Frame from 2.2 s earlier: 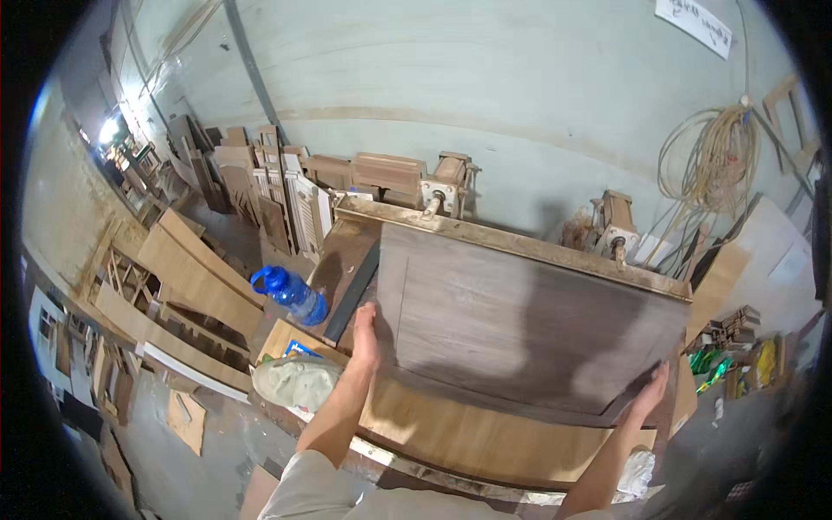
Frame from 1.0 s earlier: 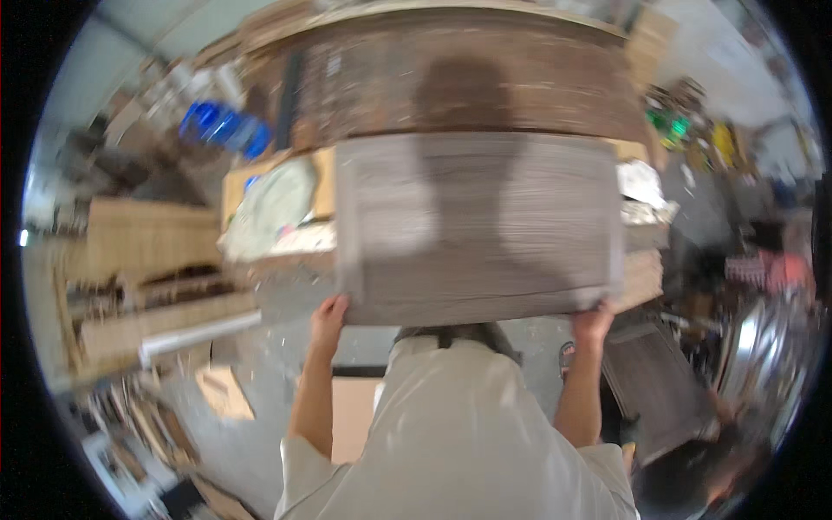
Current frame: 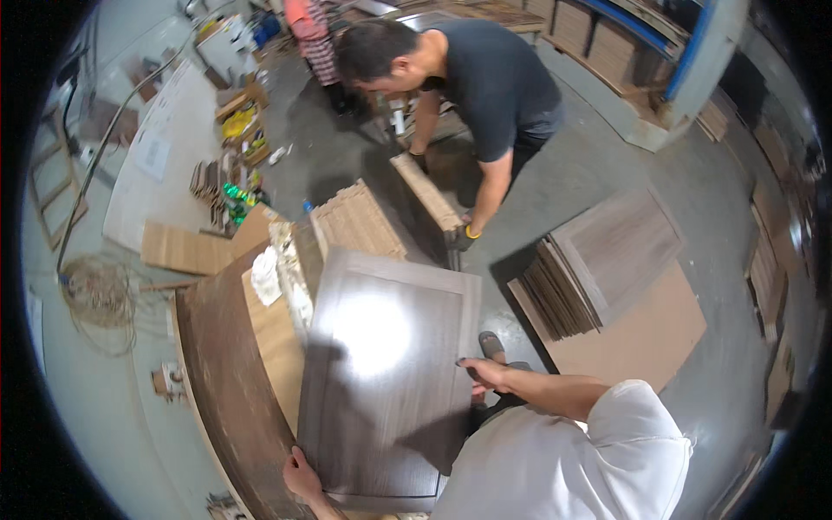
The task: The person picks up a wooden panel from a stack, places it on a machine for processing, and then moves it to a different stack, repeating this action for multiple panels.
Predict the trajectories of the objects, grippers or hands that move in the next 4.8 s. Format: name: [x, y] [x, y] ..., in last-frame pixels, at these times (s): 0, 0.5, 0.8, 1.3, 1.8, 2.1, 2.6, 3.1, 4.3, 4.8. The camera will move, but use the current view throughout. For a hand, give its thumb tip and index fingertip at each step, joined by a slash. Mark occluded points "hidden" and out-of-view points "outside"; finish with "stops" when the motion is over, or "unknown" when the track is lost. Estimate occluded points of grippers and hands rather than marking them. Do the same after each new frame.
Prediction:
gray wood-grain door panel: [387, 380] [579, 267] [632, 242] [635, 233] [624, 227] [610, 212] [610, 212] hidden hidden hidden
gray wood-grain door panel: hidden hidden hidden hidden hidden hidden [407, 223] [434, 205] [259, 409] [269, 430]
left hand: [294, 447]/[302, 463] [461, 255]/[450, 259] [562, 215]/[548, 223] [581, 210]/[566, 215] [507, 278]/[499, 274] [337, 310]/[314, 306] [344, 348]/[309, 349] [346, 332]/[312, 340] outside outside
right hand: [461, 361]/[458, 366] [613, 324]/[592, 325] [652, 296]/[645, 299] [655, 282]/[650, 286] [593, 310]/[598, 308] [506, 261]/[506, 262] [413, 231]/[416, 233] [451, 202]/[457, 199] [287, 275]/[279, 261] [241, 340]/[241, 336]

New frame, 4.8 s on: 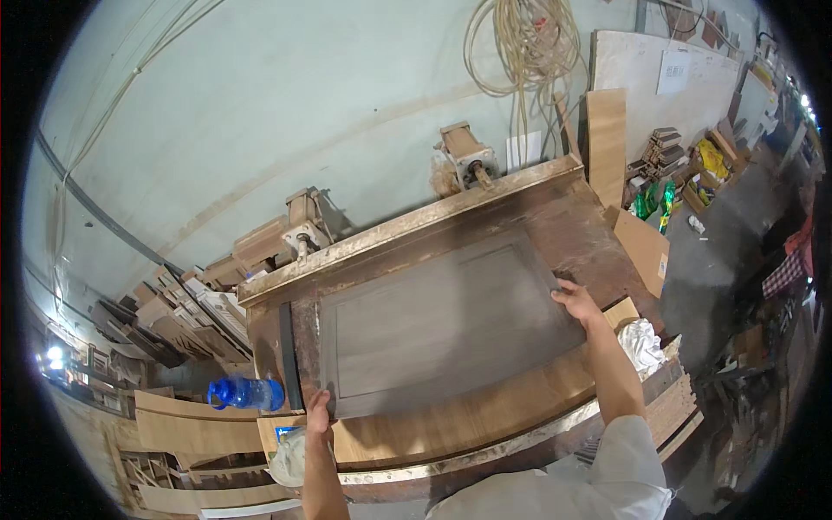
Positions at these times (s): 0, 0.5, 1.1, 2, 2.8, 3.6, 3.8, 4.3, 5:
gray wood-grain door panel: [445, 325] [437, 301] [428, 302] [430, 297] [430, 310] [441, 415] [452, 453] [478, 469] [520, 488]
left hand: [325, 394]/[325, 393] [357, 378]/[336, 366] [347, 345]/[332, 335] [343, 347]/[331, 338] [342, 337]/[332, 338] [309, 432]/[319, 424] [337, 465]/[353, 463] [364, 488]/[368, 481] [393, 386]/[378, 378]
right hand: [554, 291]/[555, 282] [538, 297]/[545, 280] [530, 274]/[539, 262] [530, 272]/[537, 260] [537, 273]/[553, 256] [677, 346]/[654, 321] [669, 402]/[649, 383] [619, 460]/[609, 453] [543, 490]/[533, 484]

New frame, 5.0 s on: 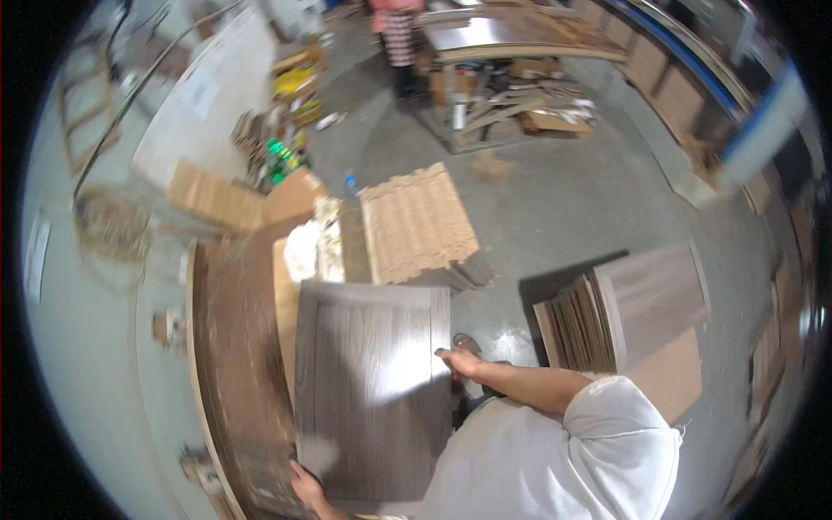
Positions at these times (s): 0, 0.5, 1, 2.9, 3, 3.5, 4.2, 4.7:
gray wood-grain door panel: [374, 390] [508, 282] [673, 293] [650, 227] [650, 227] hidden hidden hidden
gray wood-grain door panel: hidden hidden hidden [462, 211] [462, 211] [496, 211] [410, 80] [285, 375]
left hand: [291, 457]/[294, 465] [368, 294]/[362, 300] [608, 260]/[598, 263] [336, 352]/[310, 355] [336, 352]/[313, 356] [341, 339]/[322, 349] [317, 312]/[315, 306] [313, 512]/[305, 487]
right hand: [438, 351]/[443, 355] [577, 300]/[563, 296] [659, 356]/[658, 359] [468, 230]/[471, 234] [468, 228]/[471, 229] [516, 206]/[525, 207] [567, 139]/[568, 135] [379, 231]/[373, 208]

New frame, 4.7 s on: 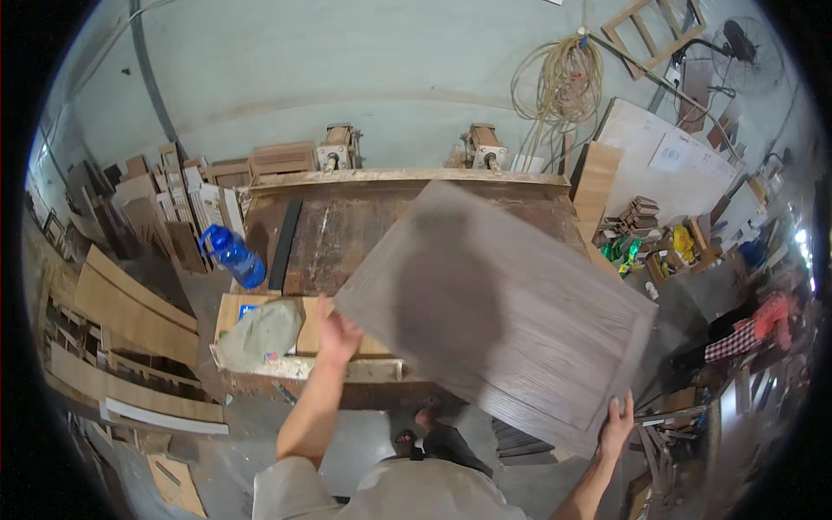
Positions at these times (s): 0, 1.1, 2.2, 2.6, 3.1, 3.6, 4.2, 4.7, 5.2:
gray wood-grain door panel: [501, 312] [430, 247] [428, 245] [426, 245] [424, 245] [431, 249] [423, 251] stops
left hand: [323, 293]/[352, 290] [332, 288]/[321, 270] [337, 257]/[323, 248] [336, 256]/[325, 246] [339, 251]/[326, 242] [334, 254]/[323, 242] [339, 256]/[328, 245] [340, 253]/[329, 242] [321, 220]/[315, 239]
right hand: [614, 397]/[627, 387] [512, 273]/[520, 260] [510, 253]/[521, 246] [511, 250]/[523, 245] [509, 248]/[519, 242] [510, 247]/[520, 240] [513, 248]/[523, 242] [514, 248]/[528, 238] [523, 233]/[527, 238]

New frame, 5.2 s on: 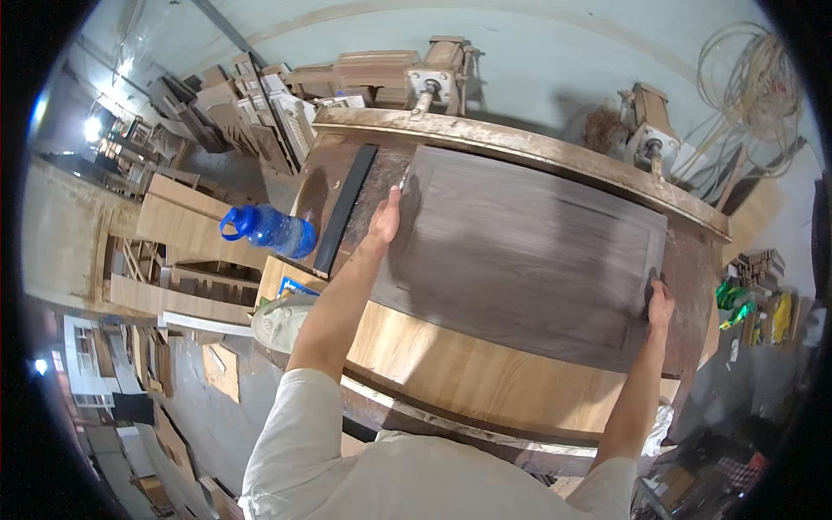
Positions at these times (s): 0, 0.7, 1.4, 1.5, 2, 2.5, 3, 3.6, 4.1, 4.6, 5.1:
gray wood-grain door panel: [523, 253] [463, 428] [471, 435] [477, 436] [498, 498] outside outside outside outside outside outside
left hand: [394, 186]/[390, 200] [281, 313]/[324, 308] [334, 405]/[339, 397] [335, 406]/[336, 402] [411, 304]/[403, 284] [482, 326]/[466, 312] outside outside outside [578, 448]/[599, 435] [566, 423]/[594, 397]
right hand: [656, 278]/[657, 280] [687, 443]/[683, 405] [587, 489]/[587, 470] [580, 488]/[580, 468] [502, 469]/[496, 455] [470, 478]/[465, 467] outside outside [378, 509]/[362, 504] outside [561, 494]/[558, 492]

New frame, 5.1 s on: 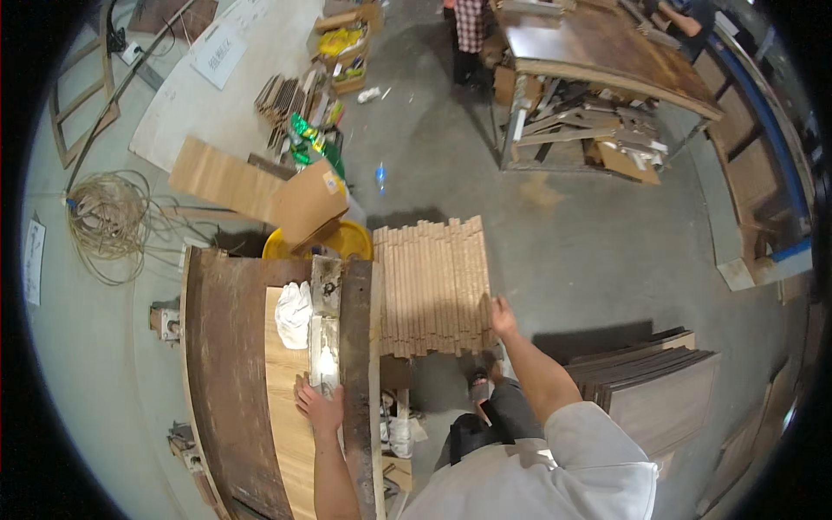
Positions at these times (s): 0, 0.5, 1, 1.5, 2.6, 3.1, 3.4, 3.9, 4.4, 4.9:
gray wood-grain door panel: [486, 277] [518, 270] [556, 269] [419, 244] [249, 421] stops
left hand: [337, 389]/[301, 377] [343, 396]/[304, 381] [343, 376]/[311, 368] [305, 406]/[312, 385] [284, 507]/[287, 507] [290, 494]/[281, 500] [268, 486]/[261, 492] stops
right hand: [491, 299]/[499, 295] [524, 297]/[536, 300] [601, 302]/[602, 290] [660, 400]/[670, 343] [251, 344]/[250, 332] [257, 352]/[247, 338] [243, 351]/[233, 334] stops

